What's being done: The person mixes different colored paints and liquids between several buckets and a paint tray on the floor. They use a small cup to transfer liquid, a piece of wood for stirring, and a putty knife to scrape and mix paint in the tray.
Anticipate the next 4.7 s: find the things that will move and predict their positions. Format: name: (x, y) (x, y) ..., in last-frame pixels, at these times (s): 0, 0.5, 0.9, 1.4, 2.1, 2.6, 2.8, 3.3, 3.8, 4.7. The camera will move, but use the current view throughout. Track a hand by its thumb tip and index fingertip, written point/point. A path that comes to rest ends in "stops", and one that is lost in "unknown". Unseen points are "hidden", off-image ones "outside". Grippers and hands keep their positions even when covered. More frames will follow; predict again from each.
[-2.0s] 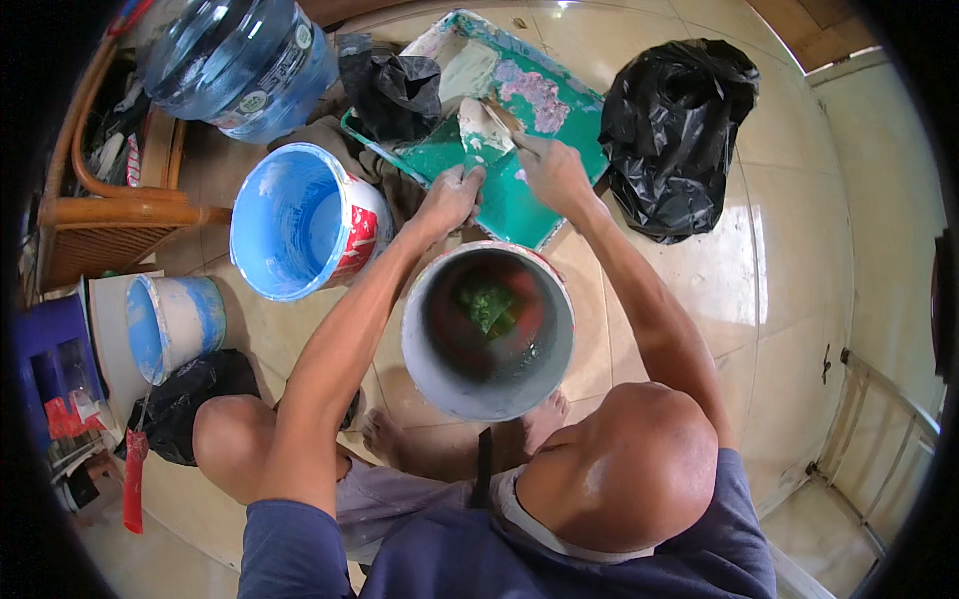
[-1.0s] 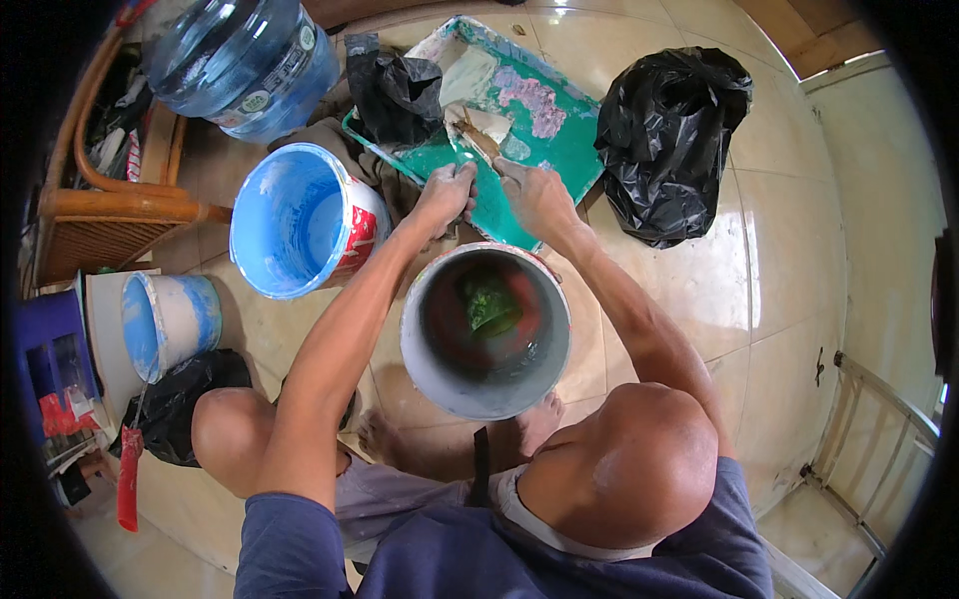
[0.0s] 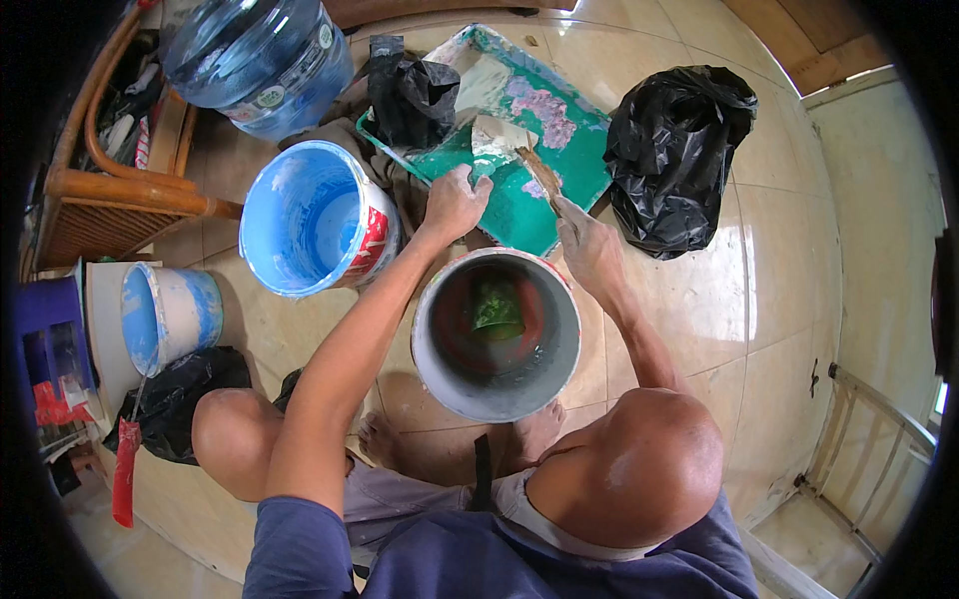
wooden stirring stick: (550, 184) (521, 159) (525, 160) (593, 171) (599, 227) stops
large black plastic bag: (676, 157) (676, 157) (676, 157) (676, 157) (676, 150) (685, 179) (688, 178) (705, 170) (690, 163) (694, 143)
left hand: (488, 179)/(470, 175) (485, 176)/(467, 175) (487, 172)/(470, 173) (471, 170)/(467, 187) (534, 149)/(526, 138) (691, 178)/(679, 131) (672, 154)/(660, 137) (668, 221)/(671, 208) (617, 191)/(621, 175) (251, 181)/(252, 183)
right hand: (566, 222)/(562, 200) (546, 190)/(535, 174) (539, 193)/(534, 177) (581, 203)/(589, 182) (685, 174)/(687, 175) (656, 318)/(660, 314) (659, 314)/(662, 311) (753, 234)/(768, 221) (694, 220)/(702, 211) (520, 117)/(523, 112)

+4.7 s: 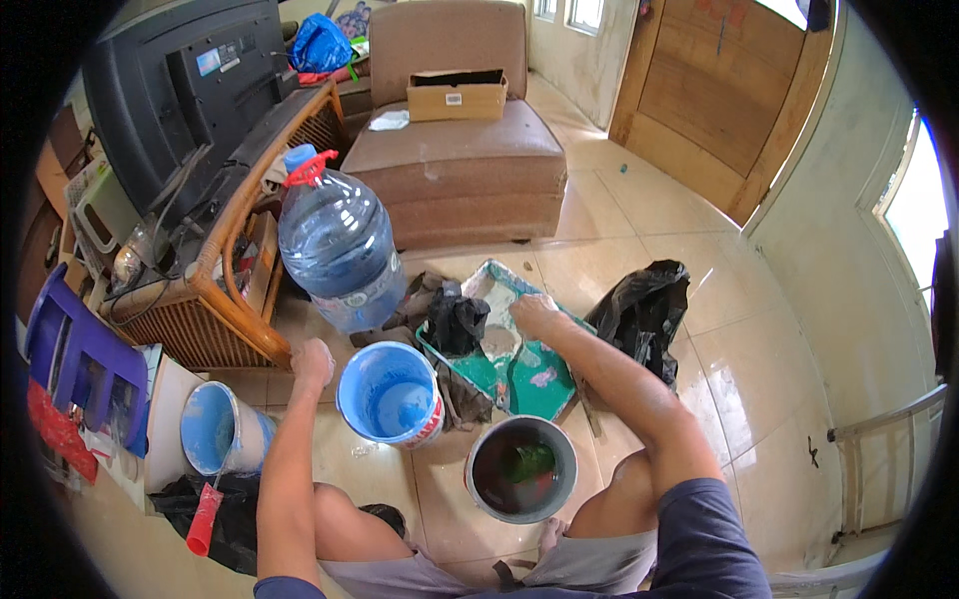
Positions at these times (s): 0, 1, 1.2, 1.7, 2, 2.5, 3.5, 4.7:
left hand: (322, 358)/(321, 359) (309, 355)/(310, 351) (312, 364)/(310, 360) (351, 351)/(350, 368) (340, 356)/(342, 369) (345, 358)/(338, 365) (233, 470)/(246, 456) (250, 468)/(258, 463)
right hand: (518, 329)/(520, 325) (541, 379)/(546, 369) (534, 382)/(538, 373) (520, 380)/(541, 378) (489, 388)/(513, 384) (504, 380)/(516, 383) (565, 362)/(569, 354) (567, 367)/(574, 358)

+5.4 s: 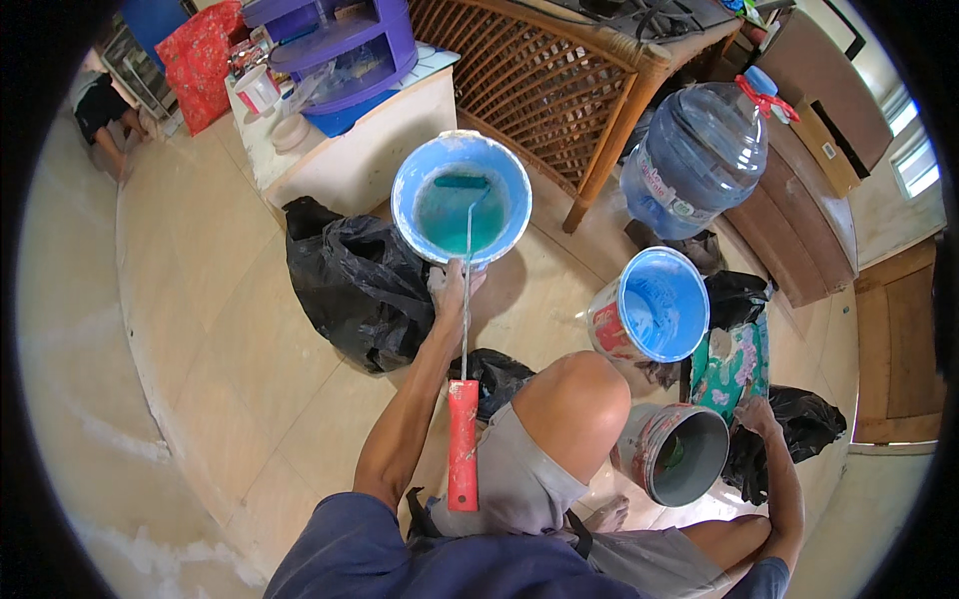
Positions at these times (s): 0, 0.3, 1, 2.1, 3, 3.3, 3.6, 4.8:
small filled black plastic bag: (496, 380) (496, 380) (496, 380) (496, 380) (480, 387) (484, 386) (499, 386) (503, 304)
left hand: (455, 253)/(460, 257) (455, 255)/(460, 258) (459, 230)/(456, 223) (520, 344)/(514, 326) (482, 367)/(480, 346) (490, 366)/(487, 345) (475, 381)/(464, 361) (479, 299)/(456, 272)
right hand: (737, 410)/(740, 411) (736, 408)/(740, 407) (736, 408)/(741, 403) (732, 428)/(728, 426) (658, 447)/(664, 441) (656, 446)/(665, 437) (660, 444)/(668, 436) (680, 438)/(678, 436)

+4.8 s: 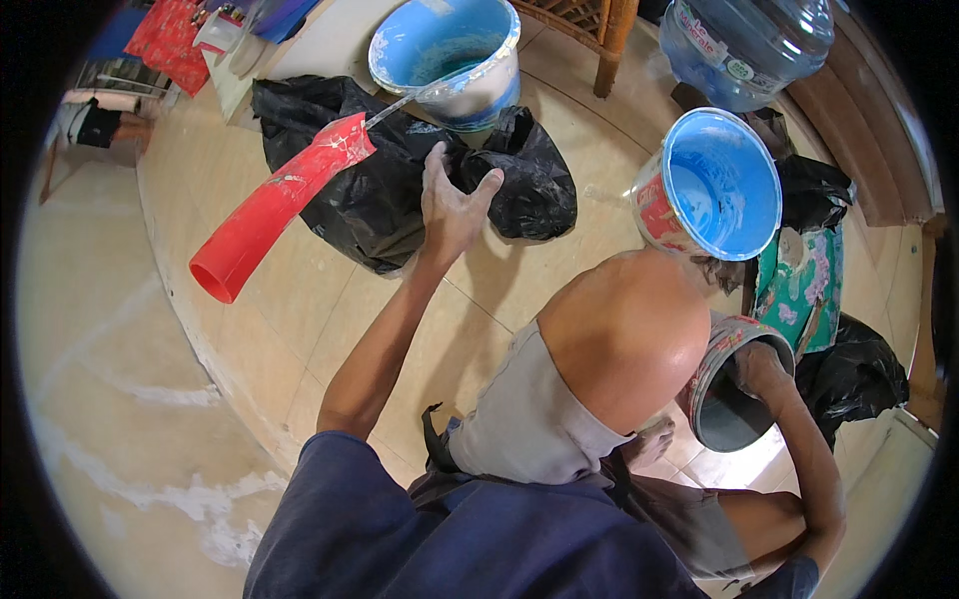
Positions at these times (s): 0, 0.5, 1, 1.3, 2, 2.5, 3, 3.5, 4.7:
blue-lined bucket with red label: (712, 187) (712, 187) (712, 187) (719, 187) (758, 243) (761, 261) (758, 245) (758, 241) (752, 222)
green plastic cup: (726, 377) (726, 377) (726, 377) (726, 377) (722, 386) (716, 381) (710, 376) (756, 370) (746, 385)
left hand: (489, 178)/(459, 149) (554, 262)/(564, 237) (544, 184)/(542, 171) (668, 162)/(643, 157) (725, 199)/(720, 174) (742, 217)/(745, 195) (732, 189)/(732, 173) (734, 188)/(734, 176) (725, 162)/(720, 150)
right hand: (739, 360)/(737, 357) (728, 361)/(727, 354) (717, 360)/(727, 356) (715, 364)/(726, 360) (709, 372)/(716, 368) (695, 372)/(698, 370) (702, 379)/(710, 366) (772, 392)/(786, 381) (794, 384)/(794, 389)

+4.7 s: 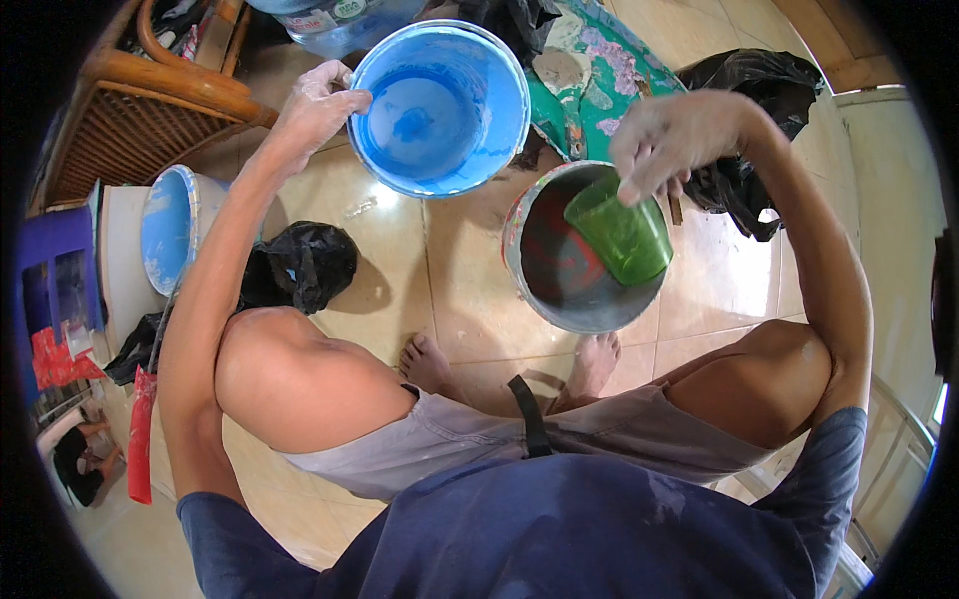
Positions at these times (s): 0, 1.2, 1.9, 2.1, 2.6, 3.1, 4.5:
blue-lined bucket with red label: (439, 109) (385, 111) (397, 109) (419, 116) (433, 111) (410, 103) (336, 144)
green plastic cup: (619, 231) (555, 265) stops
left hand: (366, 99)/(359, 94) (317, 132)/(317, 121) (330, 129)/(334, 117) (347, 124)/(355, 112) (359, 113)/(367, 92) (335, 109)/(341, 79) (261, 163)/(255, 140)
right hand: (623, 201)/(645, 198) (648, 102)/(656, 99) (615, 136)/(623, 128) (618, 135)/(626, 129) (619, 138)/(626, 132) (616, 137)/(622, 132) (522, 7)/outside

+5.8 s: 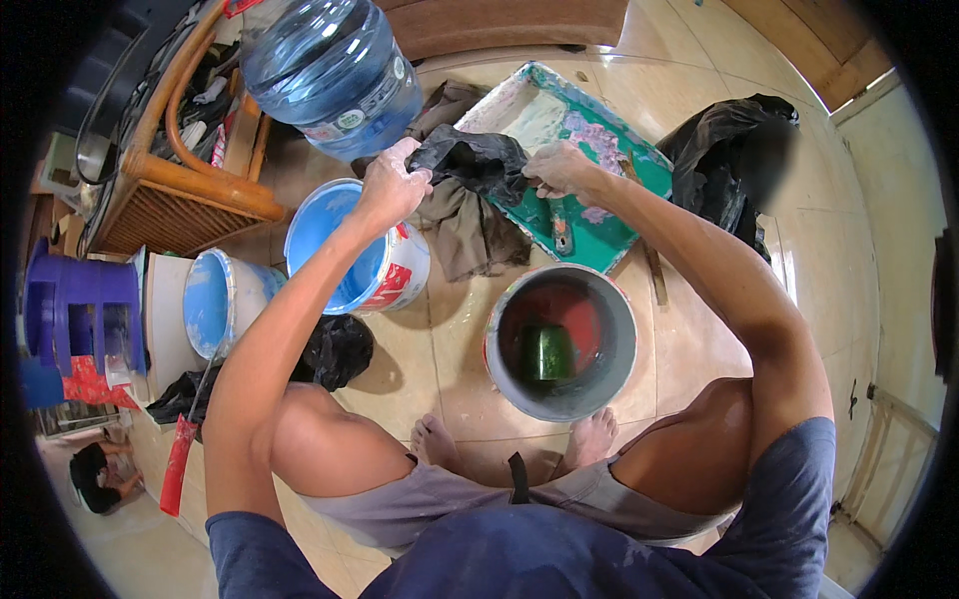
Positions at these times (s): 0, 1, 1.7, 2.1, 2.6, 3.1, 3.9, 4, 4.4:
putty knife with green handle: (556, 210) (556, 210) (556, 210) (556, 210) (548, 182) (543, 182) (548, 180) stops
small open black plastic bag: (474, 162) (474, 161) (439, 182) (451, 231) (463, 230) (416, 243) stops
left hand: (429, 170)/(426, 162) (438, 141)/(423, 128) (416, 168)/(403, 138) (426, 225)/(412, 202) (471, 251)/(458, 235) (451, 183)/(439, 175) (349, 164)/(338, 164) (345, 168)/(333, 165) (345, 176)/(328, 164)
right hand: (511, 161)/(523, 178) (522, 178)/(521, 174) (415, 132)/(415, 142) (554, 199)/(581, 204) (552, 236)/(579, 231) (559, 231)/(583, 219) (563, 228)/(586, 214) (565, 225)/(585, 217) (571, 214)/(585, 213)

